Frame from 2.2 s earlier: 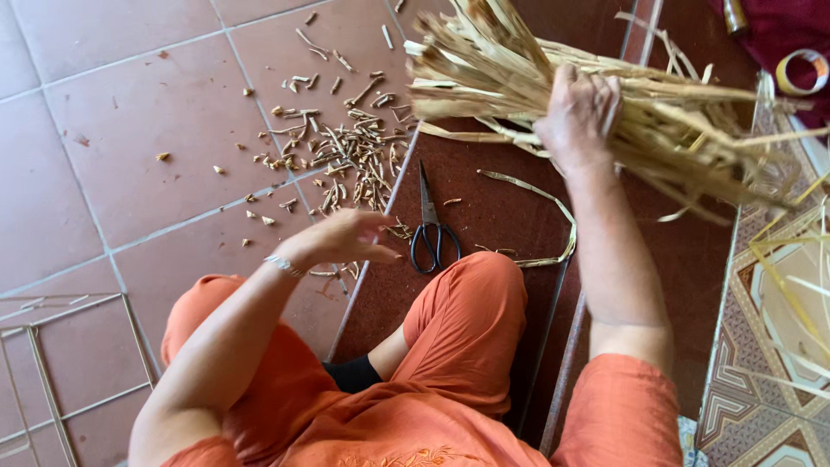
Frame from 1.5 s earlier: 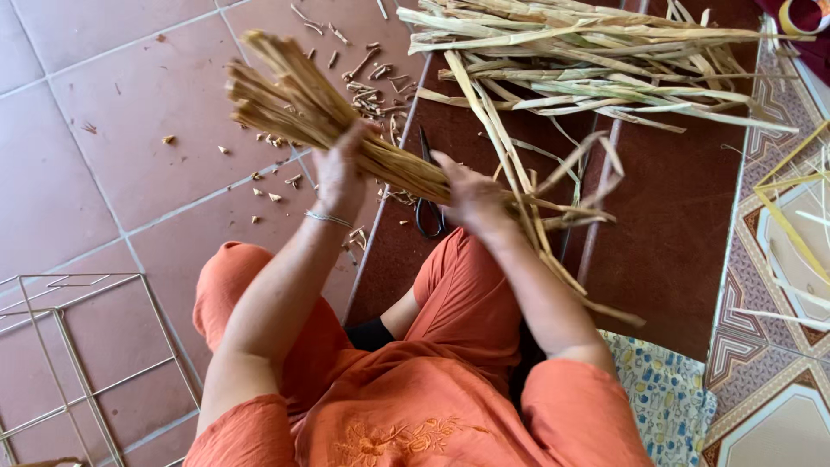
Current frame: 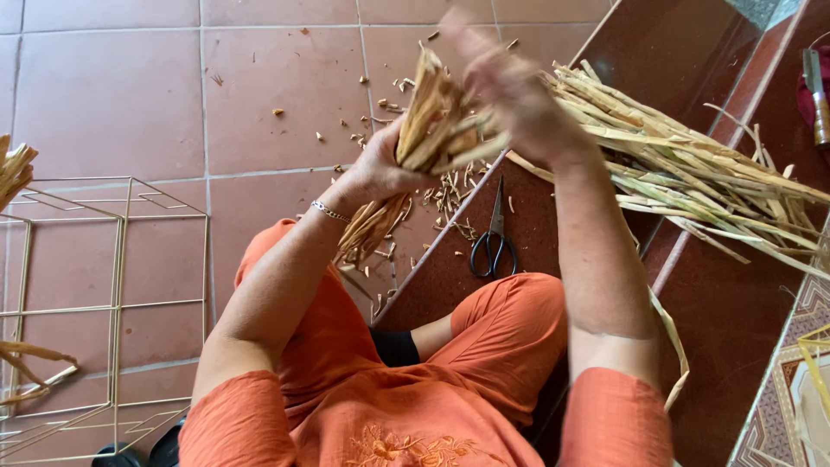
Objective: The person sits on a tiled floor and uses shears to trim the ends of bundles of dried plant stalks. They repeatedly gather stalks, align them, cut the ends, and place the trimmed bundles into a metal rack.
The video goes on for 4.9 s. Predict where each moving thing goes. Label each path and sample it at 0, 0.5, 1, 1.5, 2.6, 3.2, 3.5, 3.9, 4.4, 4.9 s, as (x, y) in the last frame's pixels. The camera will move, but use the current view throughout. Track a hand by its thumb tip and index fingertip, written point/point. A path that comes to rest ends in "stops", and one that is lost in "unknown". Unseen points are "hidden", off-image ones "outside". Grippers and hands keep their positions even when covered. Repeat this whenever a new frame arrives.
bundle of golden-brown dried stalks: (405, 162) (415, 147) (409, 144) (416, 146) (403, 149) (403, 149) (427, 159) stops
left hand: (435, 182)/(434, 117) (445, 164)/(442, 123) (438, 149)/(433, 128) (434, 145)/(437, 127) (423, 125)/(424, 117) (423, 125)/(423, 129) (445, 153)/(447, 134) (436, 140)/(442, 128) (438, 147)/(442, 142) (452, 176)/(454, 160)
right hand: (490, 89)/(479, 22) (470, 120)/(458, 116) (478, 122)/(463, 121) (463, 130)/(461, 133) (448, 140)/(448, 144) (467, 135)/(465, 136) (469, 131)/(469, 126) (465, 137)/(468, 133) (467, 135)/(468, 127) (485, 131)/(456, 115)

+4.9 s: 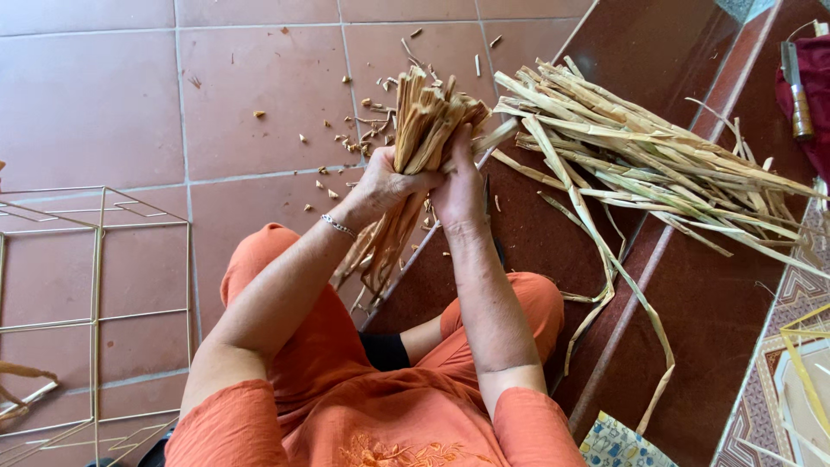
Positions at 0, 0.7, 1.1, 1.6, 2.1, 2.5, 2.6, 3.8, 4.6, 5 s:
bundle of golden-brown dried stalks: (412, 169) (375, 145) (365, 143) (374, 160) (382, 160) (386, 163) (385, 163) (383, 167) stops
large black metal shears: (488, 205) (480, 228) (478, 225) (472, 170) (459, 166) (471, 170) (477, 172) (448, 179) (445, 183) (459, 182)
left hand: (439, 180)/(440, 164) (400, 132)/(398, 131) (391, 130)/(387, 122) (400, 153)/(399, 150) (407, 162)/(406, 149) (412, 164)/(410, 158) (412, 163)/(410, 158) (409, 167)/(409, 156) (418, 178)/(420, 163) (414, 169)/(414, 149)
right hand: (471, 135)/(442, 119) (467, 247)/(479, 231) (472, 250)/(492, 229) (486, 210)/(455, 176) (467, 202)/(443, 180) (464, 196)/(446, 170) (466, 201)/(451, 171) (445, 207)/(437, 181) (443, 217)/(431, 197) (450, 217)/(447, 180)

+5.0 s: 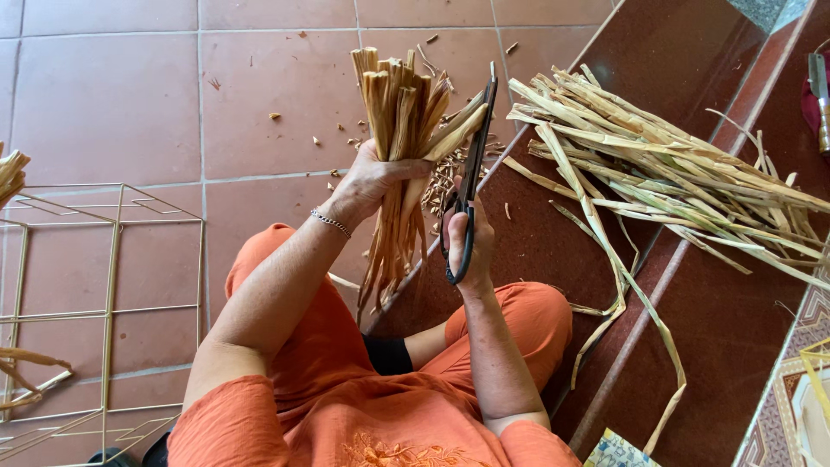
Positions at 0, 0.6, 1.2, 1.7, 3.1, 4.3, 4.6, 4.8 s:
bundle of golden-brown dried stalks: (401, 166) (398, 170) (400, 171) (406, 173) (407, 172) (425, 178) (417, 174) (407, 167)
large black metal shears: (469, 182) (468, 183) (479, 187) (444, 200) (465, 185) (510, 147) (518, 147) (494, 170)
left hand: (425, 168)/(425, 148) (424, 176)/(425, 147) (423, 179)/(428, 157) (433, 180)/(428, 154) (442, 178)/(434, 152) (451, 197)/(454, 162) (444, 183)/(444, 156) (438, 169)/(433, 144)
right hand: (460, 216)/(458, 179) (462, 220)/(457, 172) (464, 213)/(455, 190) (429, 231)/(450, 184) (451, 213)/(459, 178) (458, 169)/(486, 143) (477, 168)/(497, 144) (491, 193)/(475, 164)

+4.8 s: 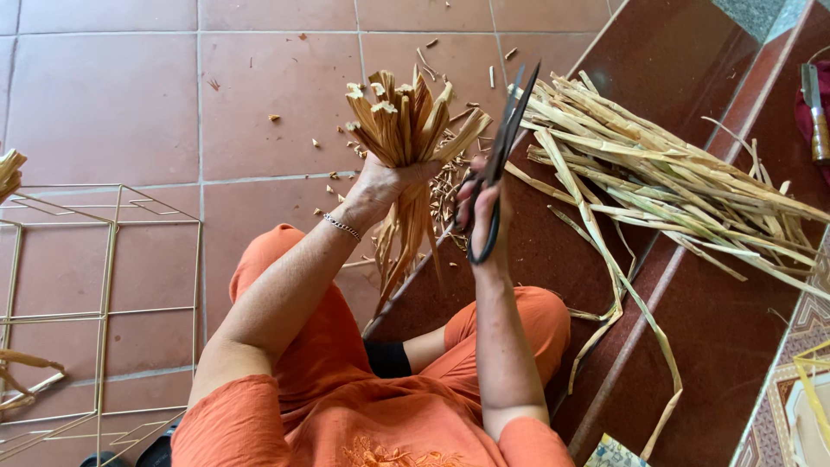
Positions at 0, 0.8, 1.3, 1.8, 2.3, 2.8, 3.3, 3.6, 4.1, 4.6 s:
bundle of golden-brown dried stalks: (407, 166) (406, 162) (414, 176) (417, 168) (427, 181) (428, 185) (407, 163) (406, 163) (411, 163) (405, 160)
large black metal shears: (494, 169) (476, 182) (499, 155) (497, 162) (517, 142) (518, 141) (499, 170) (478, 171) (483, 173) (482, 181)
left hand: (439, 168)/(433, 143) (433, 162)/(430, 154) (443, 198)/(454, 158) (440, 177)/(437, 150) (444, 204)/(438, 148) (448, 207)/(449, 177) (436, 162)/(435, 152) (435, 162)/(433, 151) (438, 167)/(439, 160) (433, 154)/(430, 147)
right hand: (491, 192)/(475, 163) (469, 203)/(457, 195) (451, 176)/(474, 156) (435, 190)/(472, 159) (458, 168)/(483, 144) (461, 175)/(481, 146) (499, 196)/(478, 166) (478, 199)/(467, 166) (477, 192)/(462, 177) (477, 208)/(465, 176)

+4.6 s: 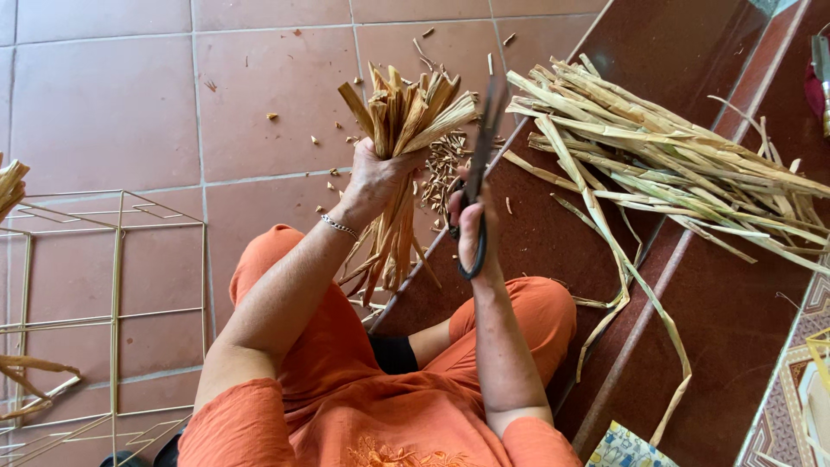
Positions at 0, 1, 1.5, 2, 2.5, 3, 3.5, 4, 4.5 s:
bundle of golden-brown dried stalks: (399, 158) (407, 167) (419, 181) (418, 187) (418, 180) (414, 173) (420, 178) (402, 163) (406, 165)
large black metal shears: (477, 176) (488, 175) (527, 141) (517, 141) (521, 146) (529, 146) (529, 148) (465, 185) (466, 179)
left hand: (427, 151)/(424, 145) (435, 165)/(438, 156) (444, 172)/(452, 168) (445, 191)/(456, 169) (439, 173)/(445, 167) (436, 161)/(442, 147) (444, 184)/(446, 168) (430, 163)/(427, 151) (430, 167)/(431, 154)
right hand: (473, 204)/(461, 172) (470, 193)/(462, 177) (475, 157)/(502, 135) (462, 158)/(489, 134) (470, 161)/(495, 135) (472, 164)/(498, 135) (472, 157)/(500, 137) (471, 211)/(453, 175) (459, 202)/(450, 182)

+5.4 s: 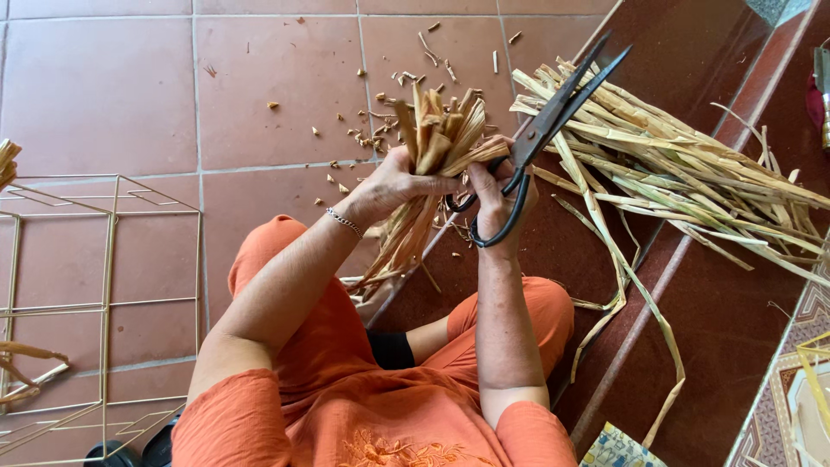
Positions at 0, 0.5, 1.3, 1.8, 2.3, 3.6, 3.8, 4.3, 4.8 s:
bundle of golden-brown dried stalks: (428, 176) (417, 163) (413, 161) (426, 166) (423, 178) (410, 161) stops
large black metal shears: (525, 149) (506, 160) (479, 176) (499, 164) (511, 144) (469, 186) (463, 186) (475, 192) (457, 203)
left hand: (452, 188)/(459, 158) (444, 158)/(441, 139) (442, 158)/(437, 139) (447, 161)/(435, 141) (449, 194)/(455, 147) (437, 152)/(436, 136) (440, 160)/(438, 139) stops
right hand: (476, 161)/(493, 138) (496, 180)/(483, 153) (474, 195)/(454, 186) (437, 176)/(477, 151) (461, 163)/(485, 135) (468, 203)/(455, 180) (464, 203)/(448, 183) (470, 211)/(447, 198) (458, 222)/(441, 198)

